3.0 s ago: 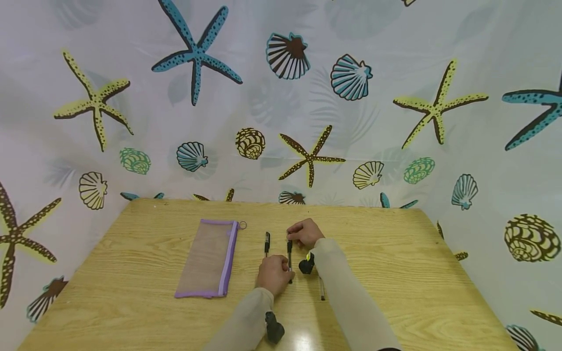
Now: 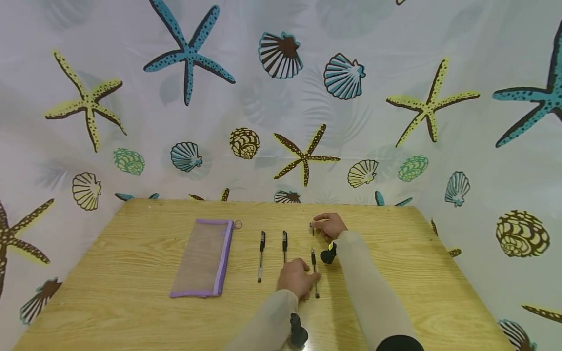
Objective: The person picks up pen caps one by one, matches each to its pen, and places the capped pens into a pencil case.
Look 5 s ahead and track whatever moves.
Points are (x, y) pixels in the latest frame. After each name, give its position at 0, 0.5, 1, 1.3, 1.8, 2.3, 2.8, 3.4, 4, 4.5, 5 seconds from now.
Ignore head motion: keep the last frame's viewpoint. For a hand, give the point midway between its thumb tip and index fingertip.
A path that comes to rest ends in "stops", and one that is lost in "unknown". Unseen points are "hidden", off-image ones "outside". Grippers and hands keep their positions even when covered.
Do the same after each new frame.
clear pen with black grip: (315, 272) (315, 271) (314, 270) (314, 270) (313, 271) (312, 267) (312, 259) (310, 254) stops
left hand: (315, 269) (315, 272) (315, 275) (315, 275) (315, 275) (312, 272) (313, 261) (313, 252) stops

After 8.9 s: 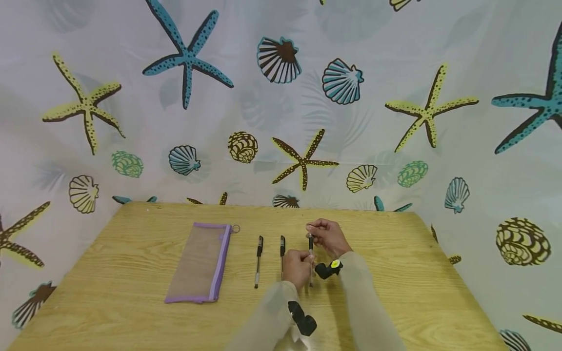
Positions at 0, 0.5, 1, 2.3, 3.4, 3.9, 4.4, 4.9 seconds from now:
left hand: (315, 253) (313, 254) (314, 254) (308, 252) (297, 243) (297, 246) stops
right hand: (308, 225) (306, 227) (306, 226) (308, 231) (302, 235) stops

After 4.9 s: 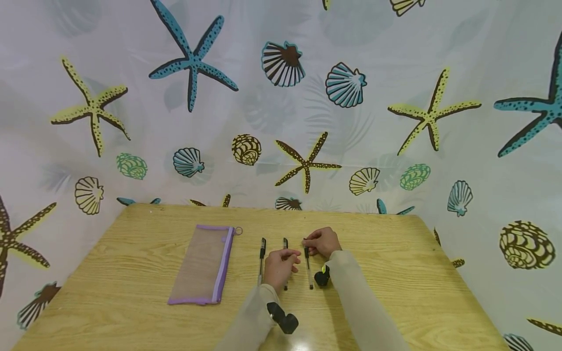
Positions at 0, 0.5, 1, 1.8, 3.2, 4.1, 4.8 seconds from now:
left hand: (299, 250) (298, 251) (297, 251) (283, 243) (232, 237) (228, 251) (229, 251)

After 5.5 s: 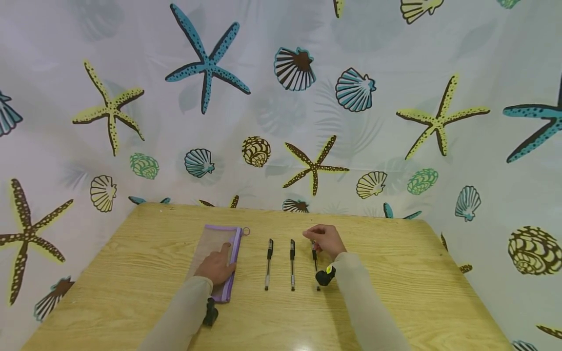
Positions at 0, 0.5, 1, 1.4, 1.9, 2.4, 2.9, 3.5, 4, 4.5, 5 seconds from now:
right hand: (305, 230) (301, 232) (296, 234) (293, 235) (292, 236) (287, 238) (280, 243) (273, 254) (271, 257) (272, 256) (264, 251)

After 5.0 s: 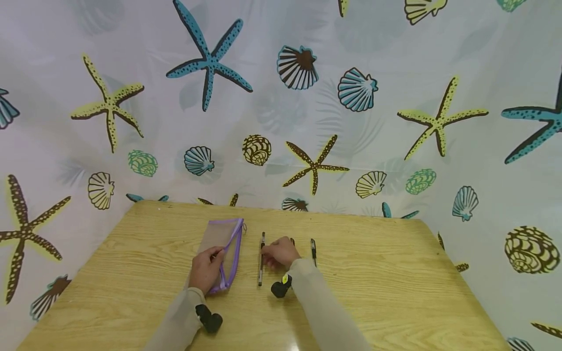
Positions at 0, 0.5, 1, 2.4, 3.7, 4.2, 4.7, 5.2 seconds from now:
clear pen with black grip: (262, 258) (255, 256) (251, 255) (241, 255) (229, 265) (229, 265) (231, 265) (235, 262)
right hand: (264, 250) (258, 246) (254, 245) (244, 244) (243, 243) (244, 242) (247, 242) (254, 244)

